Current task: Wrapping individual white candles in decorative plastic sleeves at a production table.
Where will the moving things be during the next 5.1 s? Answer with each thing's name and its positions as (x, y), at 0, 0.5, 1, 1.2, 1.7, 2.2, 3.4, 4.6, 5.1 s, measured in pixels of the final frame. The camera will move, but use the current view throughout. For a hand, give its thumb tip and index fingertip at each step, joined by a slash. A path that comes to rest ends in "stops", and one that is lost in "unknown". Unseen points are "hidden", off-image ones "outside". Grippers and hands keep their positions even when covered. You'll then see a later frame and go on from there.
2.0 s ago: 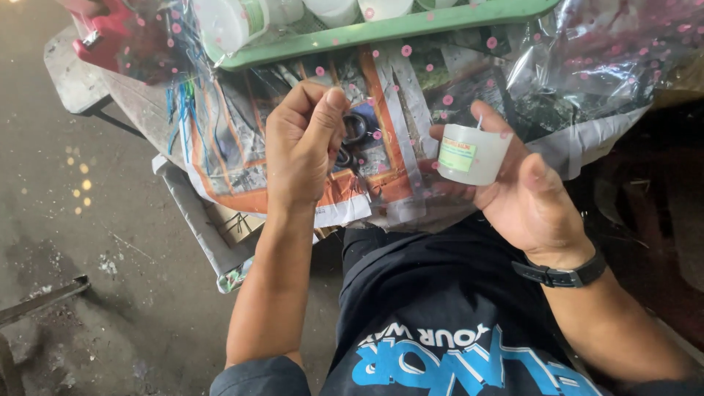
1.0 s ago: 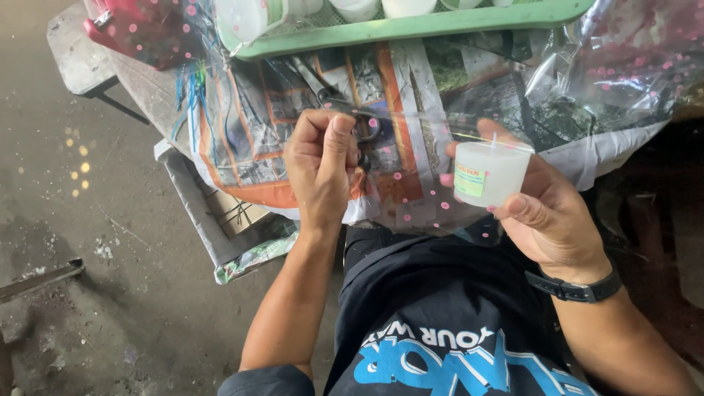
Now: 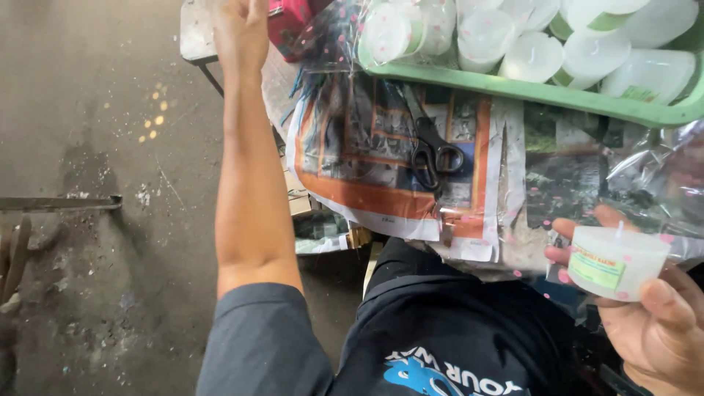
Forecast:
white candle with green label: (616, 262) (597, 257) (591, 251) (592, 250) (614, 275) (604, 277) (665, 345) (637, 317) (601, 309)
clear plastic sleeve with pink dots: (594, 253) (564, 251) (573, 252) (581, 240) (609, 277) (600, 272) (661, 325) (651, 277) (641, 269)
left hand: outside/(254, 13) (275, 25)/(286, 34) (351, 125)/(366, 142) (609, 302)/(621, 312) (656, 290)/(649, 285) (649, 297)/(671, 233) (564, 305)/(584, 215) (529, 203)/(520, 198) (544, 190)/(533, 175)
right hand: (643, 280)/(598, 213) (628, 273)/(588, 218) (629, 266)/(569, 222) (625, 266)/(567, 212) (636, 297)/(565, 243) (608, 309)/(569, 236) outside/(640, 278) outside/(617, 259) (672, 347)/(573, 250)

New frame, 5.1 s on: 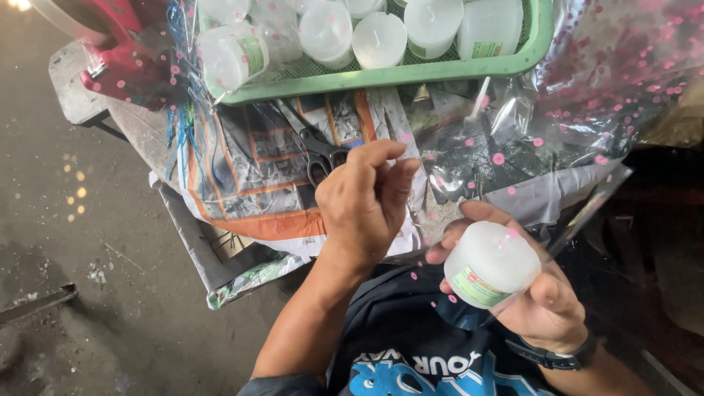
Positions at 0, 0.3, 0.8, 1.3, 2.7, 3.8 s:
white candle with green label: (492, 265) (496, 269) (508, 256) (507, 267) (502, 220) (477, 252)
clear plastic sleeve with pink dots: (515, 215) (533, 211) (532, 202) (541, 207) (523, 177) (484, 210)
left hand: (410, 164)/(398, 152) (439, 155)/(417, 128) (451, 200)/(417, 133) (467, 175)/(437, 129) (457, 161)/(437, 151) (388, 205)/(424, 96)
right hand: (546, 290)/(463, 210) (531, 312)/(467, 226) (548, 286)/(479, 199) (547, 297)/(476, 215) (540, 237)/(485, 185) (478, 277)/(461, 215)

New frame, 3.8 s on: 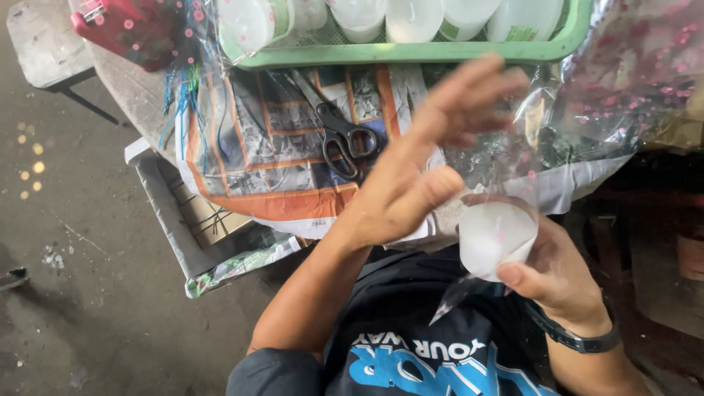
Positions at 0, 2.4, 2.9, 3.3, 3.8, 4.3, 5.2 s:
white candle with green label: (497, 240) (598, 209) (594, 201) (593, 201) (592, 214) (543, 199) (443, 182)
clear plastic sleeve with pink dots: (506, 198) (575, 169) (633, 135) (634, 133) (620, 153) (536, 149) (438, 168)
left hand: (452, 176)/(482, 69) (95, 44)/(118, 56) (258, 201)/(289, 205) (572, 230)/(539, 221) (576, 237)/(507, 212) (547, 266)/(596, 244) (446, 219)/(413, 159)
right hand: (501, 263)/(479, 203) (601, 198)/(589, 179) (601, 227)/(575, 172) (575, 234)/(584, 167) (593, 243)/(566, 176) (551, 241)/(572, 161) (437, 214)/(464, 136)

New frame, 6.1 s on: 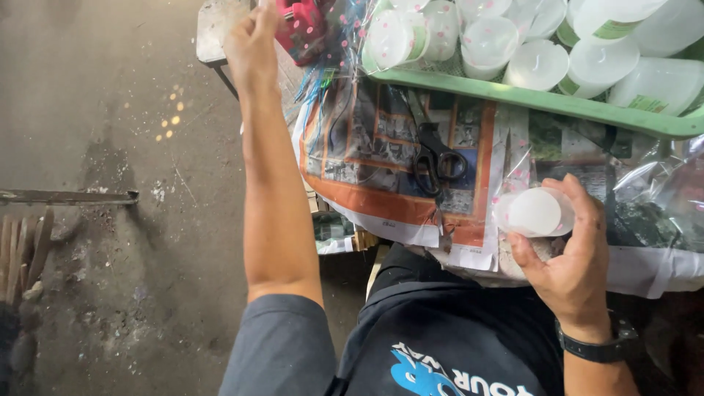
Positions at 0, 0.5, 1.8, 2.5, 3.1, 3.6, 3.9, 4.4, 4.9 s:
white candle with green label: (537, 212) (545, 207) (570, 200) (559, 200) (556, 201) (562, 199) (560, 210) (548, 212) (547, 212)
clear plastic sleeve with pink dots: (525, 205) (535, 205) (567, 196) (553, 196) (552, 196) (558, 193) (561, 202) (551, 203) (549, 204)
left hand: (267, 1)/(270, 41) (267, 58)/(271, 58) (558, 216)/(562, 205) (533, 221)/(547, 223) (543, 227)/(565, 211) (558, 226)/(564, 221) (550, 216)/(552, 213) (556, 210)/(553, 207) (559, 194)/(550, 190)
right hand: (517, 232)/(570, 181) (526, 229)/(582, 178) (538, 226)/(591, 170) (529, 236)/(565, 209) (556, 220)/(569, 235) (552, 238)/(566, 215) (541, 251)/(609, 171) (535, 237)/(558, 193) (532, 239)/(580, 211)

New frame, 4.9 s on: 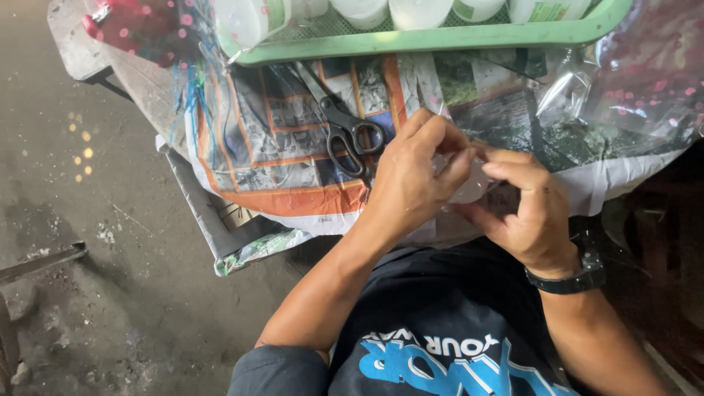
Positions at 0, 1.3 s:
left hand: (469, 154)/(460, 151) (472, 224)/(453, 151)
right hand: (456, 208)/(493, 168) (481, 189)/(481, 159)

